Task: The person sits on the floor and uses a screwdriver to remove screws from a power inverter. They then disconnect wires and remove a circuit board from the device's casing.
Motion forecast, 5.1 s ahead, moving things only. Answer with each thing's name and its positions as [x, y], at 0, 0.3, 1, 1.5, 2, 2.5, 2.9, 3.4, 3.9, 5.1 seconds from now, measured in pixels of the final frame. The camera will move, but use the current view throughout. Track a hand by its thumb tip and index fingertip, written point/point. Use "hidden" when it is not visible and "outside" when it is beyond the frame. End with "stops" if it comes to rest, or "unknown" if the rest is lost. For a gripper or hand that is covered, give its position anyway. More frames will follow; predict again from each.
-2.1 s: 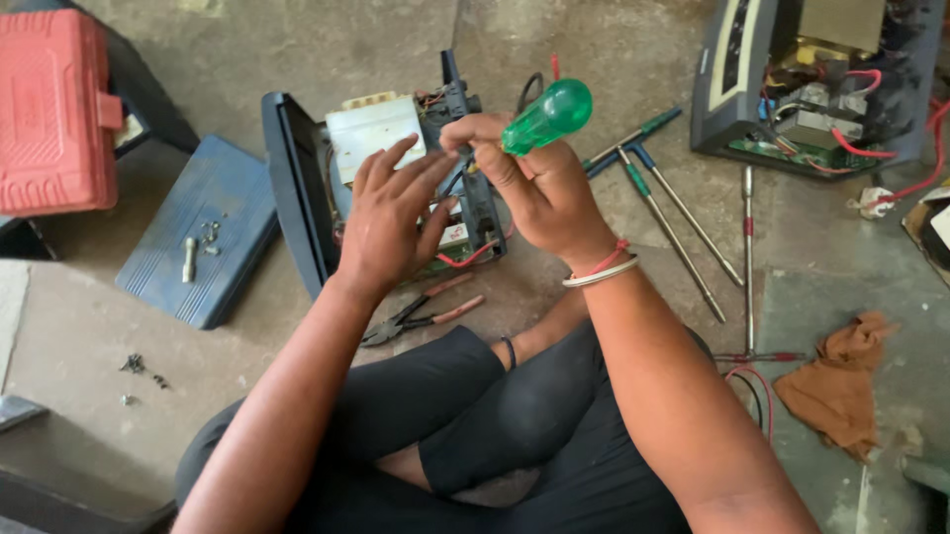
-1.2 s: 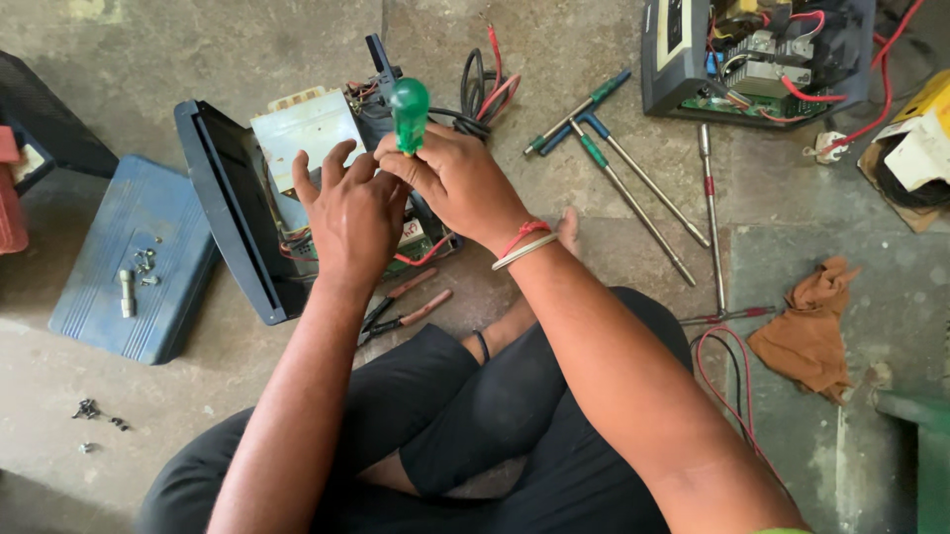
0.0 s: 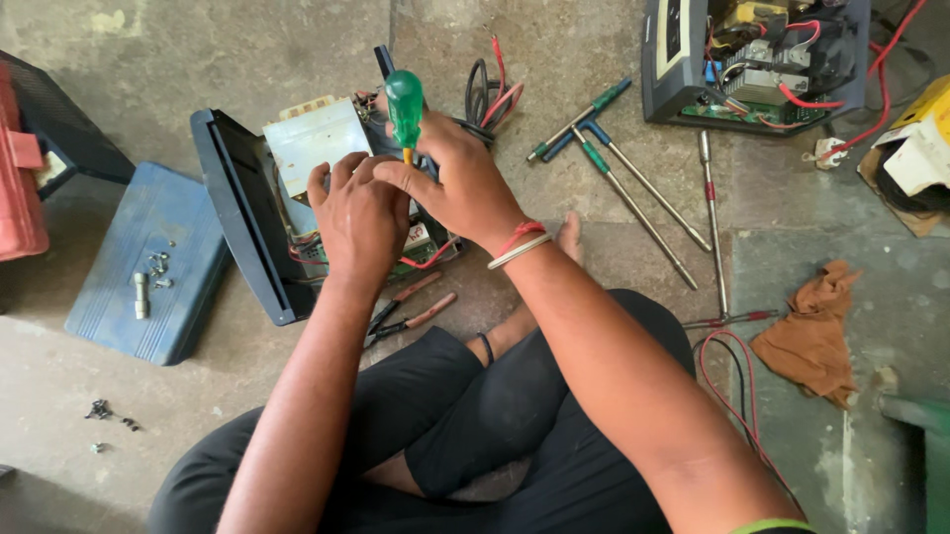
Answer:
green-handled screwdriver with yellow shaft: [407, 145] [403, 131] [389, 85] [388, 111] [403, 130] [401, 130] [383, 89] [381, 103] [390, 106] [367, 124]
left hand: [403, 184]/[395, 173] [402, 189]/[404, 179] [408, 178]/[406, 172] [411, 178]/[400, 168] [414, 169]/[400, 153] [417, 166]/[409, 144] [405, 176]/[400, 147] [402, 174]/[399, 157] [410, 184]/[405, 161] [397, 178]/[386, 184]
right hand: [372, 165]/[377, 103] [360, 71]/[340, 72] [347, 68]/[370, 53] [363, 99]/[356, 51] [429, 22]/[362, 45] [377, 56]/[349, 73] [338, 93]/[324, 80] [320, 106]/[325, 82] [317, 104]/[332, 100] [349, 152]/[363, 122]

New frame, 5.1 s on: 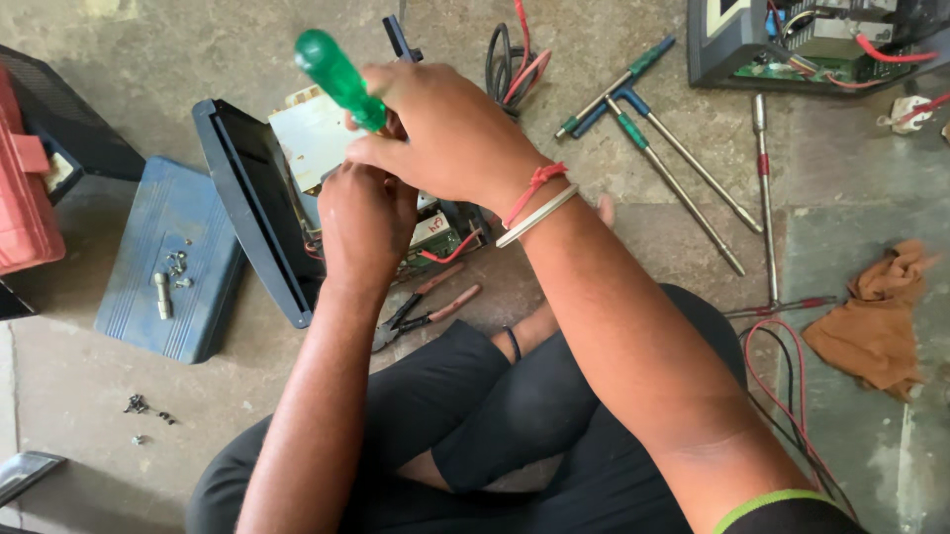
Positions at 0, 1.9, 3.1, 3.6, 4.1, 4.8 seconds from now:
green-handled screwdriver with yellow shaft: [368, 116] [701, 70] hidden hidden hidden [597, 158]
left hand: [408, 168]/[396, 175] [385, 190]/[388, 195] [424, 211]/[417, 204] [118, 283]/[112, 279] [67, 272]/[70, 271] [366, 290]/[353, 245]
right hand: [350, 148]/[364, 113] outside unknown

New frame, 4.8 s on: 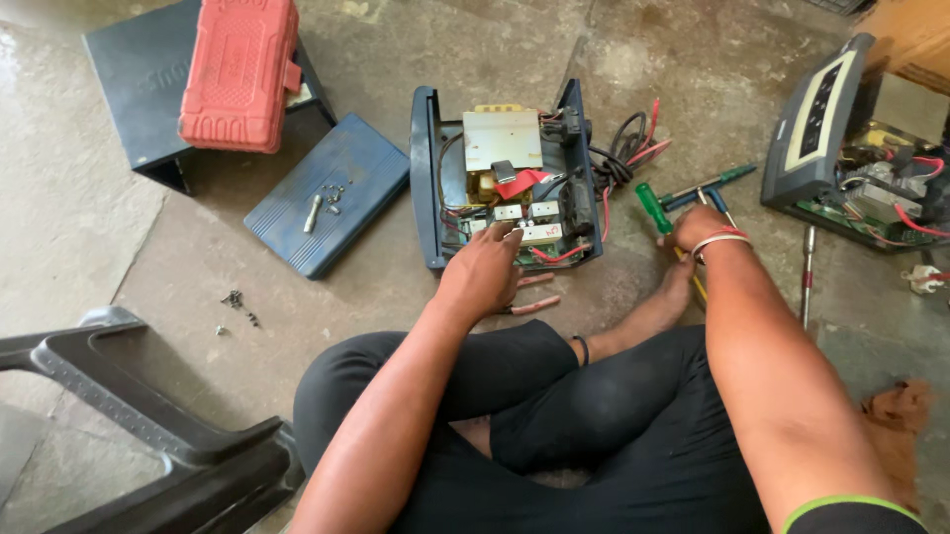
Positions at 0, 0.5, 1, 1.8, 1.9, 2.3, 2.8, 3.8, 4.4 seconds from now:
blue T-handle socket wrench: [720, 203] [720, 203] [720, 203] [723, 119] [712, 107] [657, 40] [453, 8] [466, 111] [412, 144]
left hand: [514, 265]/[516, 230] [515, 270]/[521, 223] [518, 287]/[525, 243] [554, 345]/[561, 326] [556, 340]/[556, 324] [551, 332]/[546, 324] [551, 324]/[548, 320] [566, 336]/[567, 313] [558, 324]/[558, 306]
right hand: [660, 245]/[679, 241] [759, 243]/[773, 251] [722, 246]/[739, 246] [764, 212]/[778, 206] [767, 211]/[778, 212] [796, 168]/[799, 175] [730, 161]/[727, 162] [722, 193]/[734, 199] [735, 212]/[747, 213]

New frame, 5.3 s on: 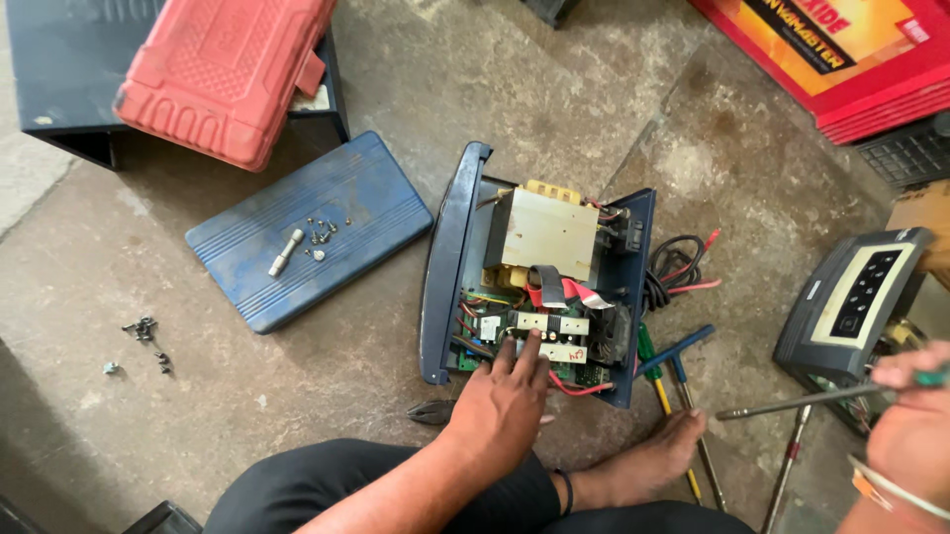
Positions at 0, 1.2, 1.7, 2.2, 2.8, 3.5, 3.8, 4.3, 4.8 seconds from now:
green T-handle socket wrench: [861, 390] [710, 291] [687, 297] [729, 300] [723, 302] [688, 291] [693, 310] [695, 316] [715, 314]
right hand: [896, 371]/[883, 371] [836, 315]/[685, 311] [792, 326]/[667, 291] [871, 331]/[721, 304] [858, 335]/[713, 307] [905, 314]/[779, 250] [887, 260]/[765, 340] [749, 281]/[709, 242] [911, 360]/[877, 269]

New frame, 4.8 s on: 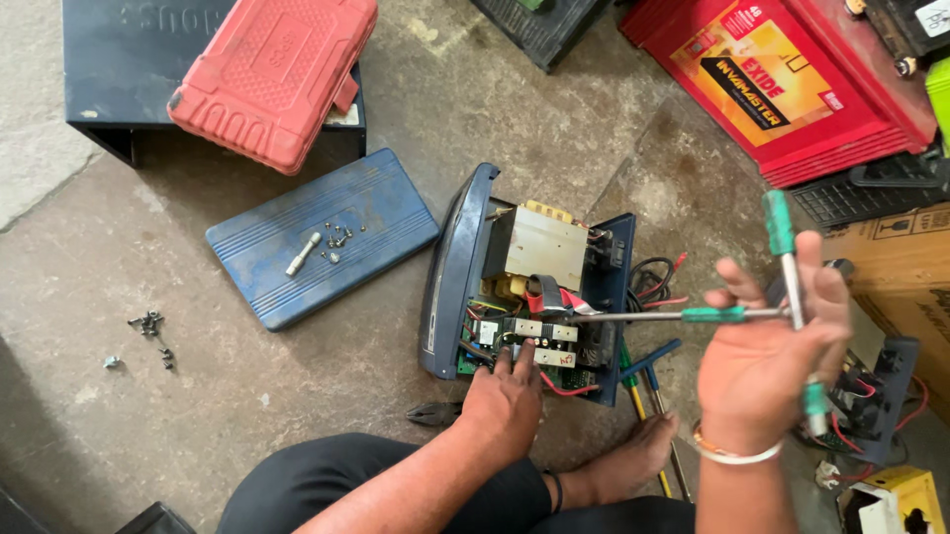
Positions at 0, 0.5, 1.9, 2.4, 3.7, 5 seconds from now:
green-handled screwdriver with yellow shaft: [640, 408] [640, 408] [680, 386] [837, 372] [662, 311] [659, 306]
green T-handle socket wrench: [698, 314] [835, 355] [709, 409] stops
right hand: [840, 352]/[812, 285] [839, 318]/[814, 321] [671, 331]/[681, 321] outside [847, 327]/[724, 319] [778, 278]/[725, 301]

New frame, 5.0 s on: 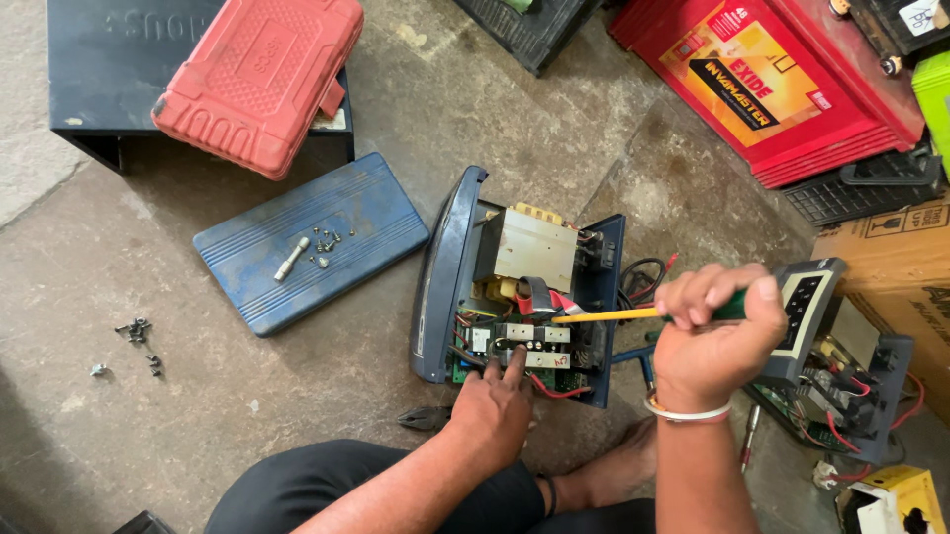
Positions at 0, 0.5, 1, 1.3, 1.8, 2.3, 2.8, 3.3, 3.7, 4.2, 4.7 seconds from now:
green-handled screwdriver with yellow shaft: [646, 313] [659, 320] [659, 330] [665, 336] [617, 317] [605, 320] [731, 356] [677, 438] [646, 430] stops
blue T-handle socket wrench: [650, 389] [650, 389] [650, 389] [650, 389] [650, 389] [650, 389] [650, 389] [650, 389] [640, 361] [657, 392] [820, 398]
left hand: [522, 433]/[521, 388] [516, 419]/[514, 389] [521, 426]/[514, 383] [524, 424]/[514, 381] [523, 429]/[515, 397] [516, 432]/[515, 402] [516, 427]/[515, 399] [507, 453]/[504, 395] [516, 435]/[504, 395] [509, 433]/[505, 395] [646, 510]/[665, 435]
right hand: [763, 284]/[712, 307] [758, 297]/[722, 326] [756, 305]/[722, 332] [756, 311]/[722, 334] [800, 302]/[722, 295] [808, 280]/[728, 324] [923, 346]/[872, 348] [636, 344]/[638, 360] [622, 365]/[636, 368] [658, 337]/[655, 343] outside/[923, 425]

